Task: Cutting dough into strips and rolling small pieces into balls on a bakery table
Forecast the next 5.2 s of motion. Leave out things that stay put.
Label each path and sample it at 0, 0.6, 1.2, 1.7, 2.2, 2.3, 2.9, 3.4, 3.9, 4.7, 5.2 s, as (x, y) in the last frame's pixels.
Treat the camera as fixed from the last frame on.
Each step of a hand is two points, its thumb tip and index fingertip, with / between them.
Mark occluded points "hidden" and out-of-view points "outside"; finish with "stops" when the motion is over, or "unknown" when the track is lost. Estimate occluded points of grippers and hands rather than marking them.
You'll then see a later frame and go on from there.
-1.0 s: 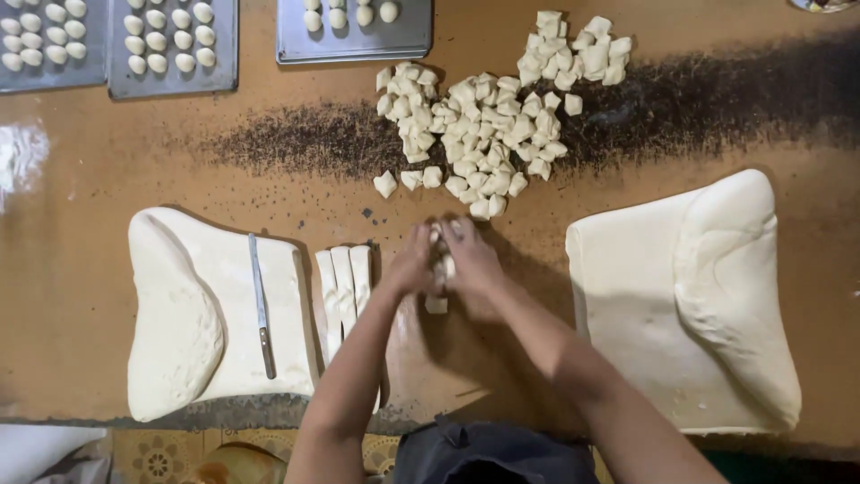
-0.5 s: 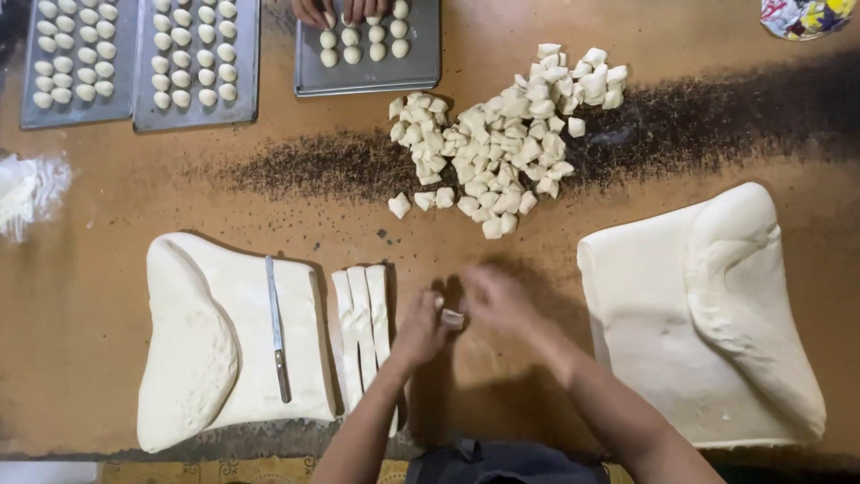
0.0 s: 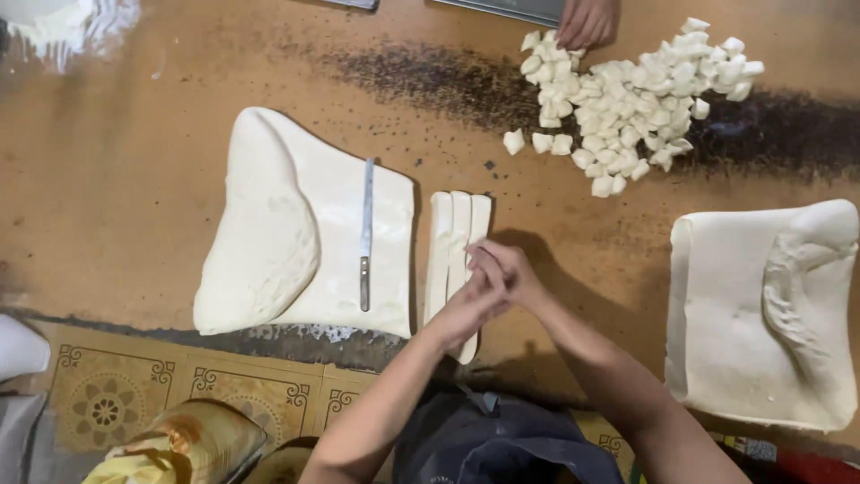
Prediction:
long dough strip: (458, 266) (483, 374) (555, 348) (517, 331) (511, 315) (523, 317) (532, 330) (504, 306) (507, 312) (503, 303) (484, 294)
small dough piece: hidden hidden hidden hidden hidden (585, 287) (563, 252) stops
left hand: (494, 269)/(507, 252) (467, 332)/(451, 279) (603, 379)/(601, 322) (587, 312)/(590, 273) (590, 346)/(582, 348) (610, 370)/(613, 369) (589, 354)/(582, 359) (574, 315)/(576, 311) (575, 312)/(611, 280) (580, 326)/(572, 334) (557, 297)/(581, 292)
right hand: (477, 244)/(473, 239) (508, 391)/(521, 381) (630, 389)/(640, 384) (594, 316)/(596, 295) (579, 299)/(590, 305) (573, 311)/(588, 291) (586, 305)/(602, 302) (569, 301)/(582, 298) (572, 313)/(580, 303) (582, 292)/(592, 294) (559, 291)/(563, 283)

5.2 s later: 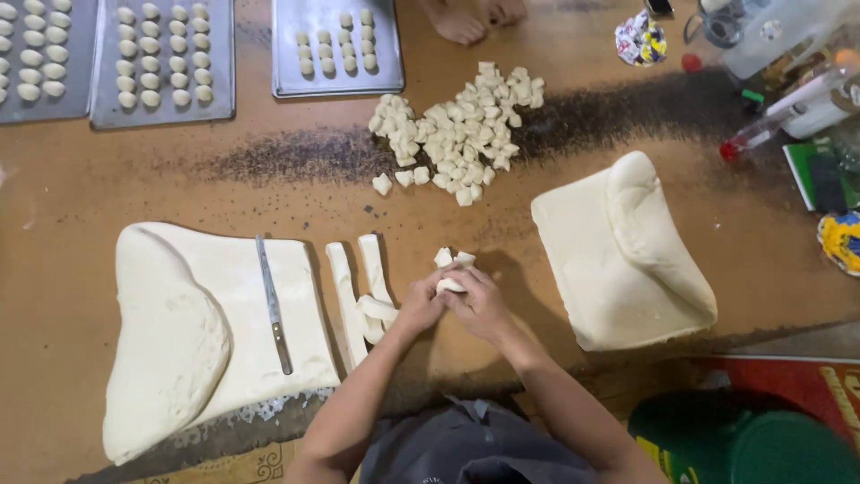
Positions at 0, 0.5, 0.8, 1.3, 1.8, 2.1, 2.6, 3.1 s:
long dough strip: (384, 313) (381, 314) (393, 321) (387, 316) (372, 308) (368, 309) (389, 324) (414, 333)
left hand: (451, 295)/(468, 284) (442, 311)/(449, 260) (469, 305)/(469, 311) (448, 301)/(451, 287) (420, 292)/(429, 261) (432, 311)/(434, 301) (464, 326)/(460, 330) (469, 314)/(471, 317)
right hand: (448, 288)/(448, 280) (438, 305)/(436, 291) (453, 275)/(465, 266) (434, 283)/(443, 276) (412, 285)/(411, 277) (420, 281)/(436, 259) (445, 285)/(459, 285) (456, 308)/(458, 303)

